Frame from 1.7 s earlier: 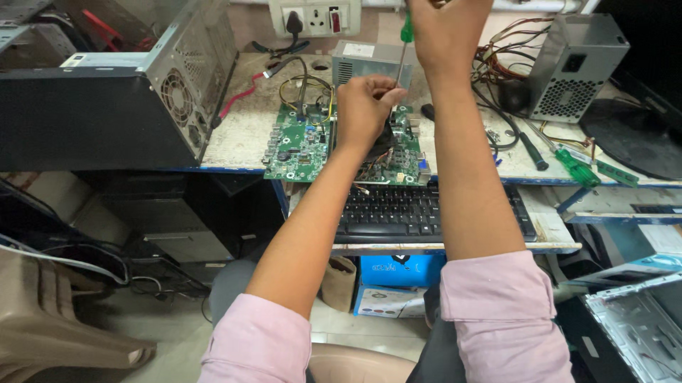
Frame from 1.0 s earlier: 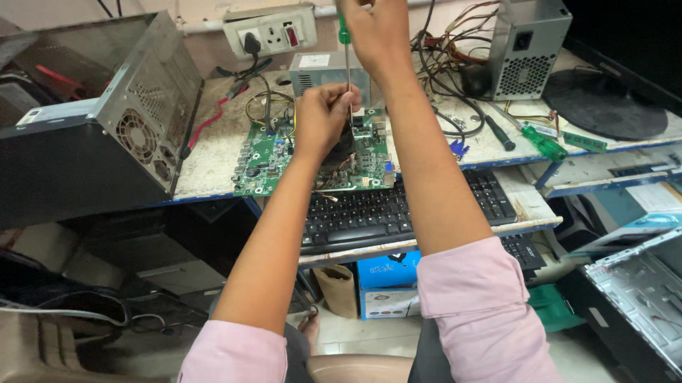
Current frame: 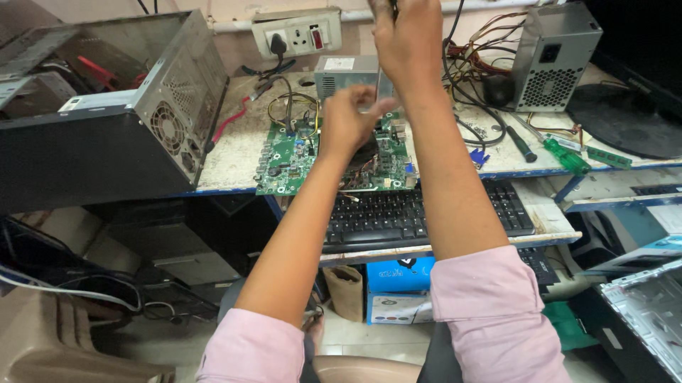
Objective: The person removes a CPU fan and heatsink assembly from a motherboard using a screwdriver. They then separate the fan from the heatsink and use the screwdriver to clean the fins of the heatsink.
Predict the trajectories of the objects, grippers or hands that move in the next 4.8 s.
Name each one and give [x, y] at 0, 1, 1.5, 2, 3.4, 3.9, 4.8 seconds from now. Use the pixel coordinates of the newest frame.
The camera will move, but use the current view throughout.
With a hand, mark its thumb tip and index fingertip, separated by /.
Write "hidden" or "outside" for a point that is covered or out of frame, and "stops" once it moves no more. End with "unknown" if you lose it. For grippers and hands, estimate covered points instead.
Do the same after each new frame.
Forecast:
CPU fan and heatsink assembly: [362, 151] [348, 109] [326, 115] [235, 129] [242, 138] [243, 141] [366, 170]
long green-handled screwdriver: [382, 53] [389, 26] [393, 13] hidden [447, 132] stops
left hand: [394, 109]/[370, 91] [368, 145]/[354, 80] [343, 147]/[329, 83] [201, 115]/[227, 93] [203, 123]/[241, 110] [203, 126]/[243, 113] [385, 215]/[340, 120]

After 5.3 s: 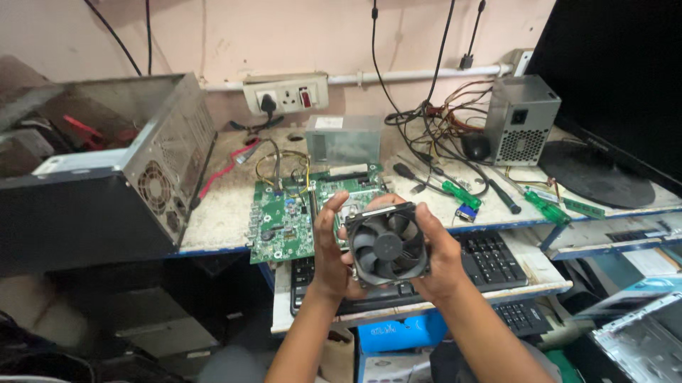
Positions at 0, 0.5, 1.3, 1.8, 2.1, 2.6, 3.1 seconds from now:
CPU fan and heatsink assembly: [387, 246] [376, 247] [376, 242] [374, 226] stops
left hand: [374, 260]/[331, 208] [378, 249]/[342, 219] [389, 267]/[343, 222] [400, 260]/[347, 209] [398, 252]/[351, 200] stops
right hand: [427, 203]/[370, 208] [408, 194]/[390, 203] [391, 278]/[393, 243] [387, 270]/[392, 223] [383, 264]/[394, 217] [383, 251]/[399, 227] [393, 246]/[408, 233]

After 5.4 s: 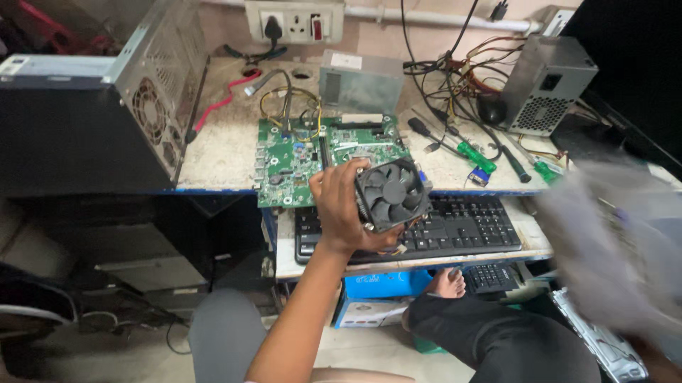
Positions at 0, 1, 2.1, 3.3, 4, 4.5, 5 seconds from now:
blue ballpoint pen: hidden [481, 153] [475, 186] [481, 197] [475, 194] [552, 154] [510, 174]
left hand: [409, 224]/[362, 163] [406, 228]/[360, 163] [410, 233]/[365, 169] [413, 237]/[371, 171] [412, 237]/[370, 172] stops

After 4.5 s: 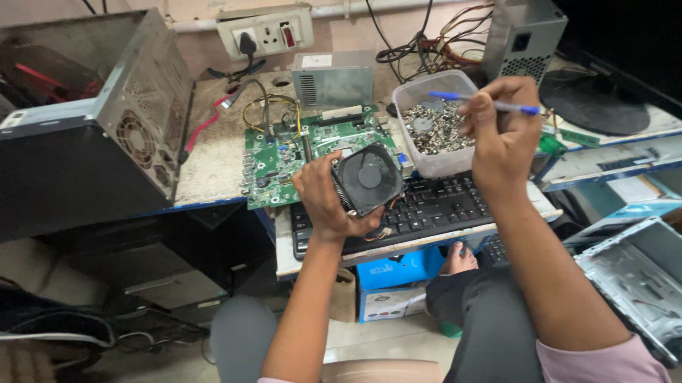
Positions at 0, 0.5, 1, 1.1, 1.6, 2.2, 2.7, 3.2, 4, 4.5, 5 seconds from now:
clear plastic tub of screws: [441, 122] [441, 122] [441, 122] [441, 122] [441, 122] [443, 120] [450, 111] [506, 111] outside hidden hidden
blue ballpoint pen: [485, 102] [449, 129] [449, 129] [449, 129] [449, 129] hidden hidden hidden hidden hidden hidden
small round grey container: [422, 124] [422, 124] [434, 114] [436, 111] [454, 109] [443, 117] [449, 109] [505, 108] hidden hidden hidden
right hand: [472, 99]/[476, 106] [447, 124]/[456, 88] [448, 138]/[416, 112] [456, 133]/[425, 103] [476, 127]/[441, 100] [450, 183]/[438, 153] [453, 171]/[447, 140] [511, 188]/[523, 167] outside unknown

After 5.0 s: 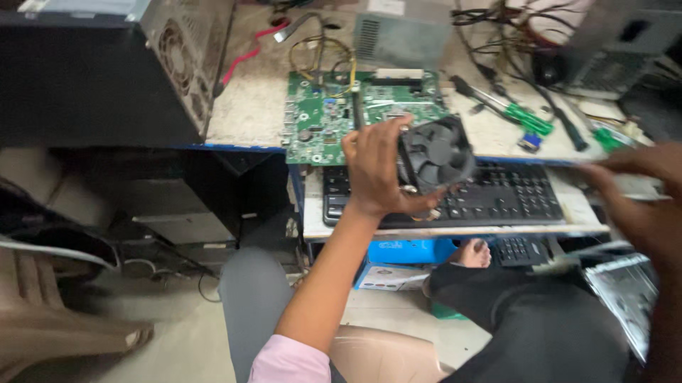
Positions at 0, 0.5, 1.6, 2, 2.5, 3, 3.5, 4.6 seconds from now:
CPU fan and heatsink assembly: [436, 154] [435, 153] [438, 145] [431, 140] [415, 149] [414, 149] [422, 154] [430, 160]
left hand: [450, 188]/[404, 116] [445, 182]/[404, 125] [454, 189]/[396, 119] [440, 173]/[388, 114] [438, 177]/[391, 121] [443, 180]/[397, 121] [444, 181]/[399, 123] [448, 194]/[409, 127]
right hand: [559, 188]/[579, 182] [436, 172]/[445, 129] [480, 117]/[428, 122] [435, 162]/[449, 118] [419, 200]/[440, 129] [478, 166]/[492, 160] [446, 173]/[449, 138] [467, 170]/[454, 147]

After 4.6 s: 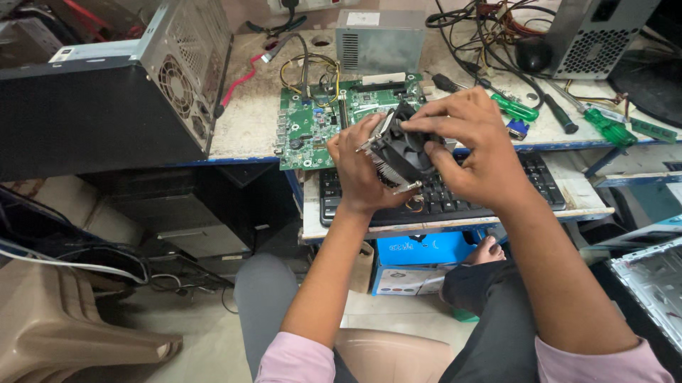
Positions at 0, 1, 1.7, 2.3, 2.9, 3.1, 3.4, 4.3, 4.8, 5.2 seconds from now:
long green-handled screwdriver: [490, 95] [490, 95] [490, 95] [490, 95] [553, 64] [562, 72] [551, 72] [546, 84] [508, 64] [527, 90]
left hand: [426, 177]/[378, 119] [425, 171]/[359, 113] [421, 168]/[354, 123] [425, 172]/[367, 129] [428, 172]/[371, 129] stops
right hand: [434, 151]/[419, 132] [413, 141]/[407, 118] [435, 119]/[409, 111] [502, 96]/[505, 90] [562, 68]/[591, 42] [586, 52]/[624, 26] [548, 56]/[581, 27] [564, 42]/[582, 21] [487, 92]/[489, 96] [478, 93]/[474, 95]

